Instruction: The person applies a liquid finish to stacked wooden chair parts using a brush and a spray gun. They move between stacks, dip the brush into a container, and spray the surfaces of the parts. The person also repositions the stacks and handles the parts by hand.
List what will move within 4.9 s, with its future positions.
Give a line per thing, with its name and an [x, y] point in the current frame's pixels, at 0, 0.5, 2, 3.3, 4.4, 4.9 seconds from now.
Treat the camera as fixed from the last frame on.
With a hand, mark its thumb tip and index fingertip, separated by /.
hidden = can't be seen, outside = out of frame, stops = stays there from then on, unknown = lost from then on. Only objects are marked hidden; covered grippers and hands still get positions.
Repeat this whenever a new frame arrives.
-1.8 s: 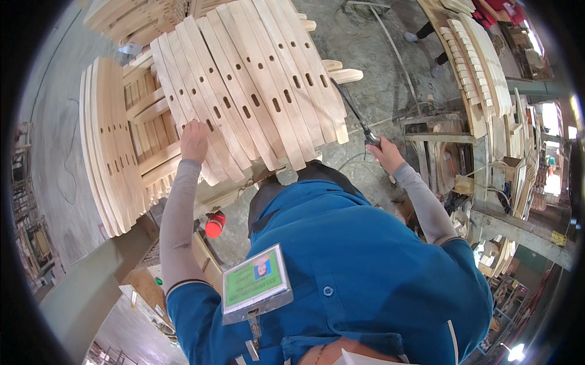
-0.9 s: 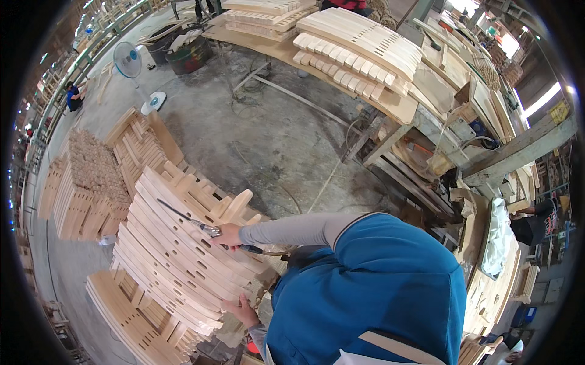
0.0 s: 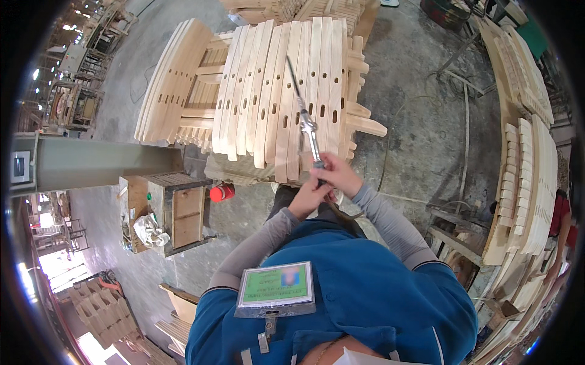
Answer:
metal air spray gun with long black nozzle: [309, 128] [330, 77] [308, 80] [314, 83] stops
bunch of curved slotted wooden slats: [181, 87] [181, 87] [181, 87] [177, 78] [231, 77] [221, 78]
left hand: [331, 186]/[334, 181] [267, 168]/[264, 154] [148, 117]/[137, 102] [158, 131]/[150, 107] [206, 122]/[210, 113] [206, 131]/[208, 118]
right hand: [314, 167]/[315, 162] [326, 117]/[334, 108] [255, 74]/[271, 61] [194, 85]/[191, 96] [248, 90]/[253, 80] [227, 106]/[227, 106]

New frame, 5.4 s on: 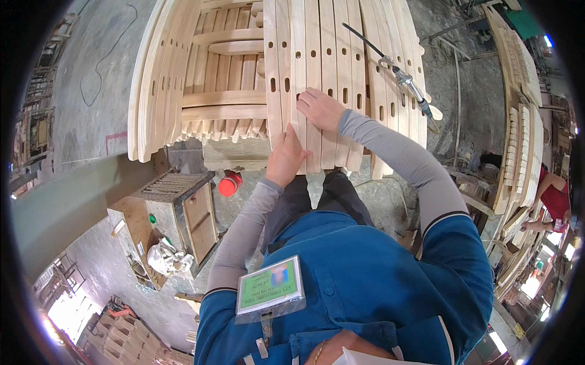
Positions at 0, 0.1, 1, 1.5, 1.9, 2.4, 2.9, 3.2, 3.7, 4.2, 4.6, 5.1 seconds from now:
metal air spray gun with long black nozzle: [403, 78] [403, 78] [403, 78] [403, 78] [403, 78] [403, 78] [403, 78] [403, 78] [403, 78] [403, 80] [358, 160] [218, 151]
left hand: [309, 153]/[287, 124] [309, 154]/[287, 124] [307, 149]/[290, 128] [307, 151]/[288, 129] [308, 152]/[290, 130] [309, 152]/[291, 130] [307, 150]/[287, 128] [309, 153]/[291, 132] [206, 155]/[169, 139] [157, 115]/[128, 95] stops
right hand: [305, 112]/[303, 106] [304, 112]/[302, 106] [305, 138]/[304, 132] [299, 123]/[303, 117] [295, 123]/[302, 117] [302, 84]/[299, 77] [296, 70]/[298, 67] [296, 77]/[304, 72] [296, 92]/[295, 86] [411, 98]/[413, 82] [365, 177]/[349, 180] [226, 148]/[224, 174]

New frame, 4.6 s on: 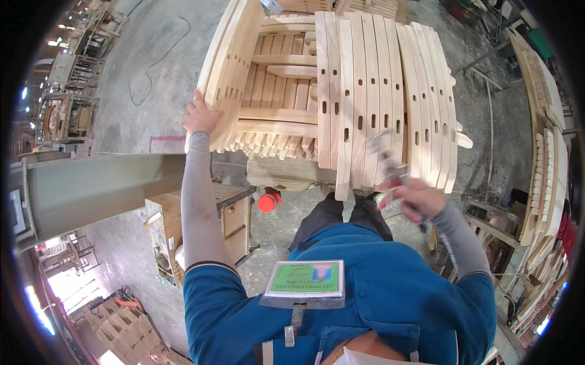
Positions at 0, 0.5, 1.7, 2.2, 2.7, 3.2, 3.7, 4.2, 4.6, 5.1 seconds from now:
metal air spray gun with long black nozzle: [393, 169] [277, 149] [269, 96] [346, 78] [426, 91] [414, 90] stops
bunch of curved slotted wooden slats: [232, 73] [232, 73] [232, 73] [232, 73] [232, 73] [233, 68] [239, 68] [267, 78] [275, 84] [280, 74]
left hand: [219, 112]/[195, 90] [224, 111]/[198, 88] [223, 114]/[197, 90] [221, 109]/[196, 86] [217, 109]/[196, 85] [219, 116]/[205, 88] [220, 113]/[205, 86] [260, 125]/[240, 94] [261, 122]/[252, 100] [264, 92]/[256, 83]
right hand: [398, 181]/[385, 185] [284, 146]/[278, 168] [279, 97]/[272, 114] [349, 91]/[349, 95] [414, 107]/[421, 105] [261, 85]/[263, 90] [250, 69]/[240, 76] [283, 75]/[278, 85] [294, 86]/[296, 89] [351, 99]/[361, 82]

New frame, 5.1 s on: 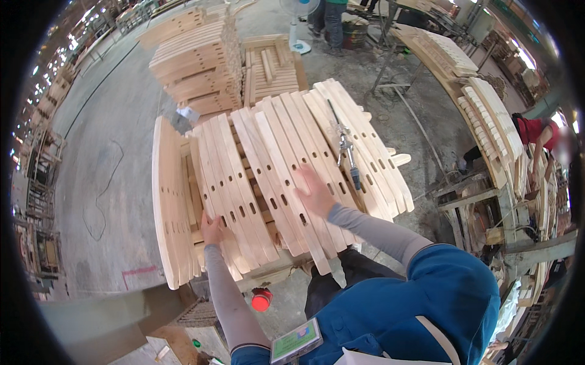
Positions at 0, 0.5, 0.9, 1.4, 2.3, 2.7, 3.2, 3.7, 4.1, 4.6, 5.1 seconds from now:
metal air spray gun with long black nozzle: [345, 144] [352, 146] [337, 201] [247, 266] [242, 214] [244, 239] [309, 211] [385, 174] [388, 175] [370, 192] [366, 201]
bunch of curved slotted wooden slats: [229, 192] [253, 196] stops
pair of curved slotted wooden slats: [163, 196] [163, 196] [168, 192] [170, 198] [177, 193] [172, 198] [166, 205] [165, 200] [239, 207] [279, 198] [279, 198]
left hand: [220, 212]/[210, 205] [192, 224]/[164, 208] [183, 248]/[160, 240] [183, 254]/[167, 246] [185, 251]/[170, 244] [184, 250]/[169, 243] [177, 253]/[161, 245] [176, 243]/[156, 223] [258, 246]/[235, 229] [231, 221]/[209, 209] [192, 201]/[193, 182]
right hand: [300, 192]/[302, 172] [357, 178]/[360, 157] [358, 231]/[335, 223] [261, 265]/[260, 281] [239, 219]/[237, 233] [251, 239]/[252, 254] [329, 217]/[323, 224] [397, 186]/[389, 190] [400, 186]/[391, 191] [386, 201]/[380, 209] [381, 210]/[374, 217]

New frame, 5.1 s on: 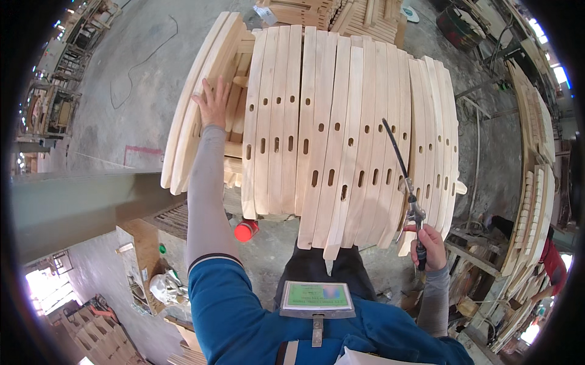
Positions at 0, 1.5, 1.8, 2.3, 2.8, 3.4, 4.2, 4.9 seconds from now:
metal air spray gun with long black nozzle: [415, 212] [375, 222] [361, 214] [364, 213] [354, 219] [329, 265] [449, 257] [479, 273]
bunch of curved slotted wooden slats: [207, 100] [292, 138] [292, 138] [292, 138] [292, 138] [292, 138] hidden hidden
bunch of three curved slotted wooden slats: [186, 96] [193, 101] [195, 102] [217, 91] [215, 109] [213, 138] [405, 162] [433, 195]
left hand: [217, 102]/[227, 82] [188, 116]/[187, 113] [188, 116]/[190, 119] [221, 122]/[198, 96] [204, 107]/[216, 107] [188, 146]/[211, 131] [390, 174]/[411, 166] [378, 236]/[397, 228]
right hand: [423, 230]/[410, 231] [390, 239]/[385, 241] [375, 231]/[368, 233] [377, 230]/[366, 227] [370, 236]/[355, 233] [357, 273]/[339, 281] [456, 270]/[441, 267] [478, 284]/[483, 269]

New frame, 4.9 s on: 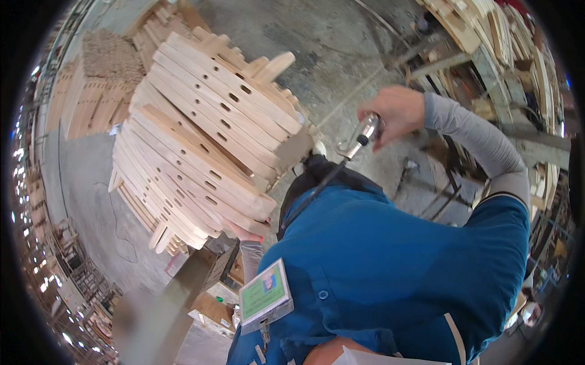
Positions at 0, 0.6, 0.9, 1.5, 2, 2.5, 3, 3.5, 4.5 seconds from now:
metal air spray gun with long black nozzle: [364, 132] [418, 71] [431, 65] [428, 59] [399, 33] outside outside outside hidden
bunch of three curved slotted wooden slats: [199, 169] [198, 139] [198, 139] [198, 139] [198, 139] [198, 139] [198, 139] hidden hidden
left hand: [217, 218]/[234, 194] [255, 192]/[259, 190] [382, 132]/[381, 133] [365, 81]/[356, 83] [313, 25]/[311, 34] [274, 28]/[269, 37] outside/[243, 7] outside [127, 5]/[129, 4]
right hand: [378, 145]/[368, 120] [425, 71]/[416, 61] [436, 65]/[427, 58] [432, 57]/[432, 56] [404, 32]/[406, 34] outside outside outside outside

